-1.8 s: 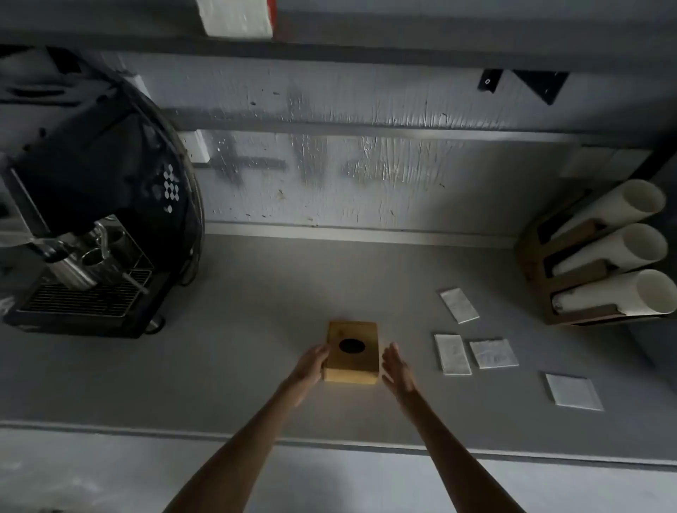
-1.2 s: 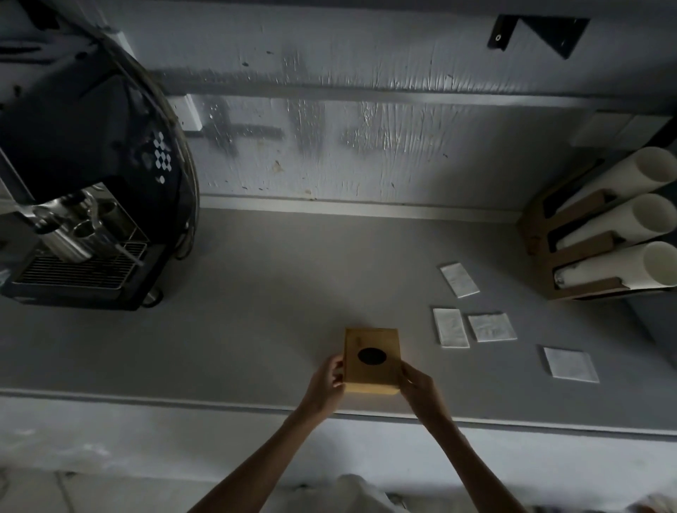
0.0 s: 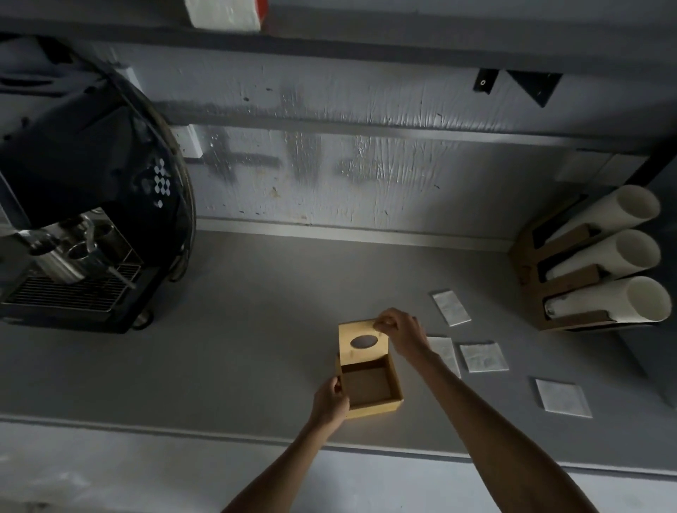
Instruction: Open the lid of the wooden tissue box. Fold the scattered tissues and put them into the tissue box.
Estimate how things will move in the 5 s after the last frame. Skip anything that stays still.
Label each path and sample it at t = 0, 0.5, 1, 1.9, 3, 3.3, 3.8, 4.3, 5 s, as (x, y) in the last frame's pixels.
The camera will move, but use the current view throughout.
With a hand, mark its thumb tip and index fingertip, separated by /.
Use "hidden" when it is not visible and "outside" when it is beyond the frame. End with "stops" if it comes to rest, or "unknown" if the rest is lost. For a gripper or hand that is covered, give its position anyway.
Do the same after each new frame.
white folded tissue: (563, 398) (563, 398) (563, 398) (564, 395) (500, 356) (490, 361) (493, 356) (445, 355) (448, 361)
left hand: (344, 393)/(344, 379) (337, 394)/(353, 386) (335, 387)/(350, 382) (326, 398)/(328, 387) (330, 396)/(330, 373) (328, 397)/(327, 376) (330, 396)/(327, 375) stops
right hand: (375, 326)/(377, 325) (391, 343)/(397, 340) (405, 379)/(394, 371) (571, 392)/(560, 381) (492, 351)/(491, 347) (481, 351)/(479, 343) (492, 351)/(496, 346) (451, 356)/(453, 358) (446, 364)/(460, 361)

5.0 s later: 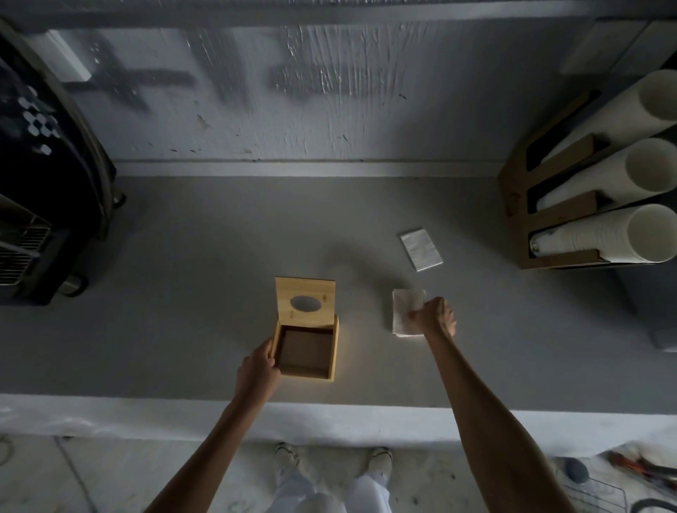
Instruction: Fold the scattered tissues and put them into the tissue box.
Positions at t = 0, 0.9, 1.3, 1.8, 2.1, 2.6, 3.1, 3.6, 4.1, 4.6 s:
white folded tissue: (407, 312) (415, 249) (407, 280) (401, 372) (430, 347) (416, 382) (416, 388) (413, 389) (414, 384) (411, 380)
left hand: (267, 361)/(270, 337) (266, 363)/(267, 337) (268, 360)/(268, 336) (384, 381)/(381, 344) (413, 354)/(410, 333) (402, 374)/(405, 364) (415, 378)/(403, 366) (388, 383)/(390, 366) (396, 379)/(395, 362) (399, 372)/(394, 360)
right hand: (408, 314)/(426, 309) (423, 246)/(441, 232) (408, 279)/(424, 271) (388, 381)/(387, 387) (419, 359)/(415, 341) (430, 381)/(422, 367) (427, 385)/(424, 359) (429, 392)/(424, 374) (431, 386)/(437, 361) (426, 382)/(428, 357)

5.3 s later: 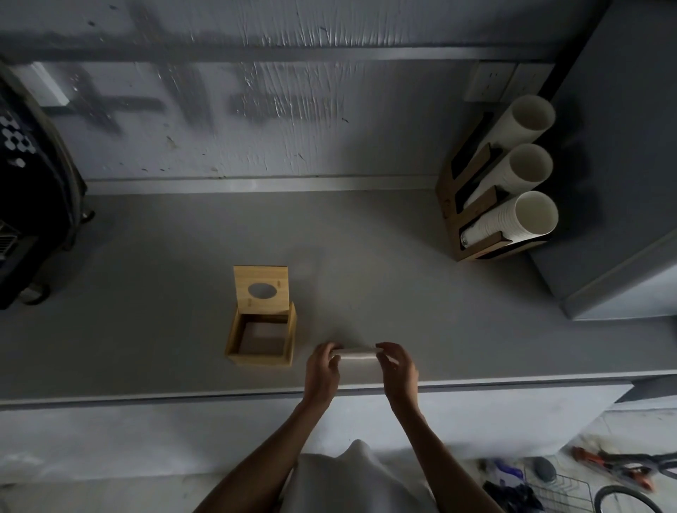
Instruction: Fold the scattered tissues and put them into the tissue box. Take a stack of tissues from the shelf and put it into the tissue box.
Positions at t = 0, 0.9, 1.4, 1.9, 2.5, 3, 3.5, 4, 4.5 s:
wooden tissue box: (262, 323) (262, 323) (262, 323) (262, 323) (262, 323) (262, 323) (256, 326) (250, 329) (237, 331)
white folded tissue: (357, 353) (270, 336) (253, 339) (245, 337) (247, 341) stops
left hand: (340, 355)/(341, 347) (251, 331)/(248, 322) (246, 350)/(253, 325) (227, 336)/(231, 314) (236, 343)/(235, 334) (239, 344)/(235, 334) (228, 332)/(234, 340) (219, 326)/(226, 327) (179, 314)/(179, 322)
right hand: (379, 355)/(375, 347) (301, 338)/(301, 325) (268, 324)/(275, 316) (262, 339)/(256, 332) (245, 338)/(251, 334) (235, 341)/(252, 326) (272, 323)/(276, 311) (284, 338)/(283, 329) (274, 313)/(266, 314)

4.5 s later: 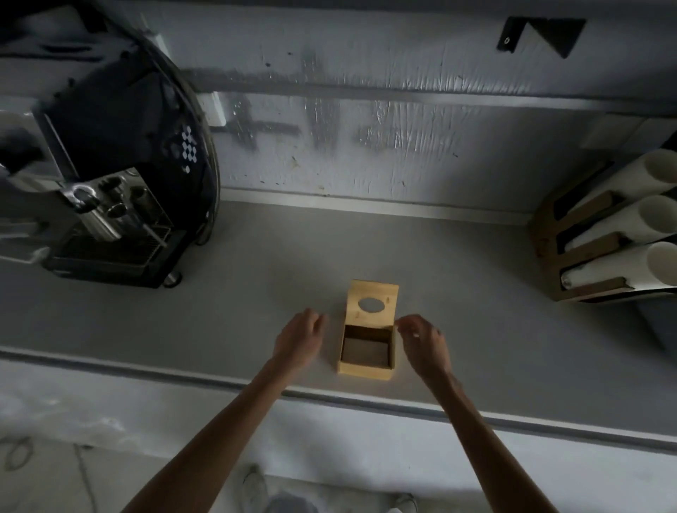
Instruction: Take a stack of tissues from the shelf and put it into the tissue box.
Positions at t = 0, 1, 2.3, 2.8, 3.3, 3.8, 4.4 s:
thick stack of white tissues: hidden outside outside outside outside (410, 65) (466, 342)
left hand: (324, 314)/(317, 322) outside outside outside outside (401, 111)/(404, 52) (468, 360)/(460, 335)
right hand: (405, 325)/(396, 325) outside outside outside outside (410, 106)/(424, 48) (472, 353)/(482, 325)

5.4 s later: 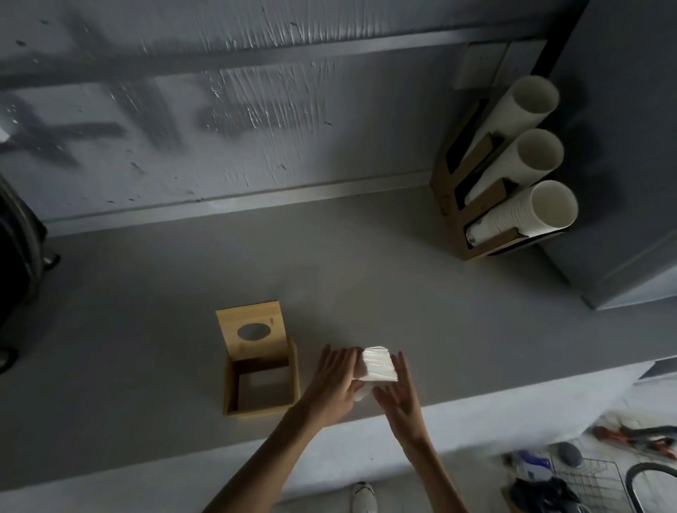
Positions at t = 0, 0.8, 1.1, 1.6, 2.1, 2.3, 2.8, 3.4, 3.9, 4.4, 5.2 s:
thick stack of white tissues: (377, 366) (369, 380) (367, 383) (370, 383) (369, 385) (368, 387) (368, 388) (376, 389) (373, 403) (251, 376) (252, 380)
left hand: (361, 383)/(362, 353) (368, 398)/(349, 347) (358, 396)/(358, 364) (350, 396)/(357, 362) (351, 396)/(353, 365) (348, 400)/(351, 366) (350, 400)/(347, 364) (359, 398)/(350, 381) (352, 401)/(349, 399) (231, 374)/(230, 394) (229, 380)/(224, 392)
right hand: (369, 388)/(392, 352) (376, 400)/(391, 354) (377, 399)/(381, 366) (386, 399)/(380, 367) (386, 400)/(384, 368) (383, 404)/(381, 363) (383, 407)/(384, 371) (397, 395)/(393, 378) (398, 409)/(390, 400) (277, 371)/(270, 372) (274, 373)/(279, 372)

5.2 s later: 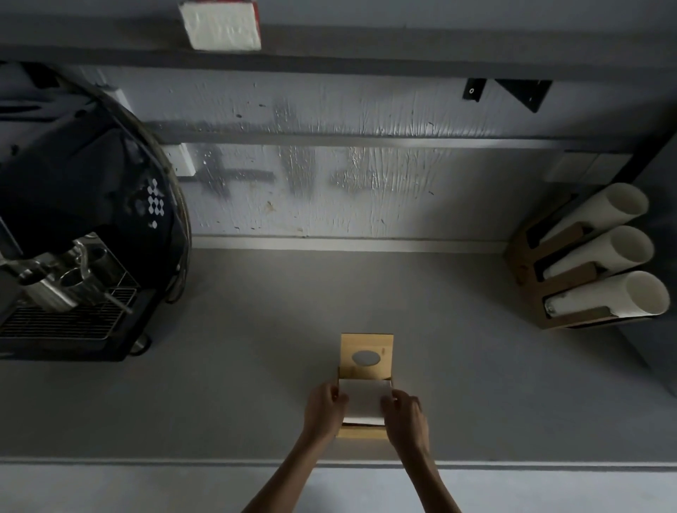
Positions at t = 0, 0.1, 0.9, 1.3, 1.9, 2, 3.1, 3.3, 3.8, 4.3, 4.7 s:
thick stack of white tissues: (365, 401) (365, 405) (356, 408) (352, 408) (367, 412) stops
left hand: (346, 396)/(344, 406) (345, 399)/(339, 401) (348, 420)/(344, 411) (351, 428)/(343, 411) (359, 414)/(349, 412) (359, 416)/(347, 412) (353, 424)/(345, 414) (352, 421)/(344, 413) (345, 411)/(348, 385) (339, 410)/(344, 384) (352, 390)/(351, 381)
right hand: (384, 398)/(385, 399) (383, 402)/(393, 394) (367, 399)/(360, 389) (357, 396)/(358, 394) (355, 408)/(356, 403) (356, 407)/(354, 401) (368, 399)/(355, 382) (386, 394)/(373, 386) (388, 413)/(380, 388) (395, 414)/(384, 386) (394, 417)/(398, 389)

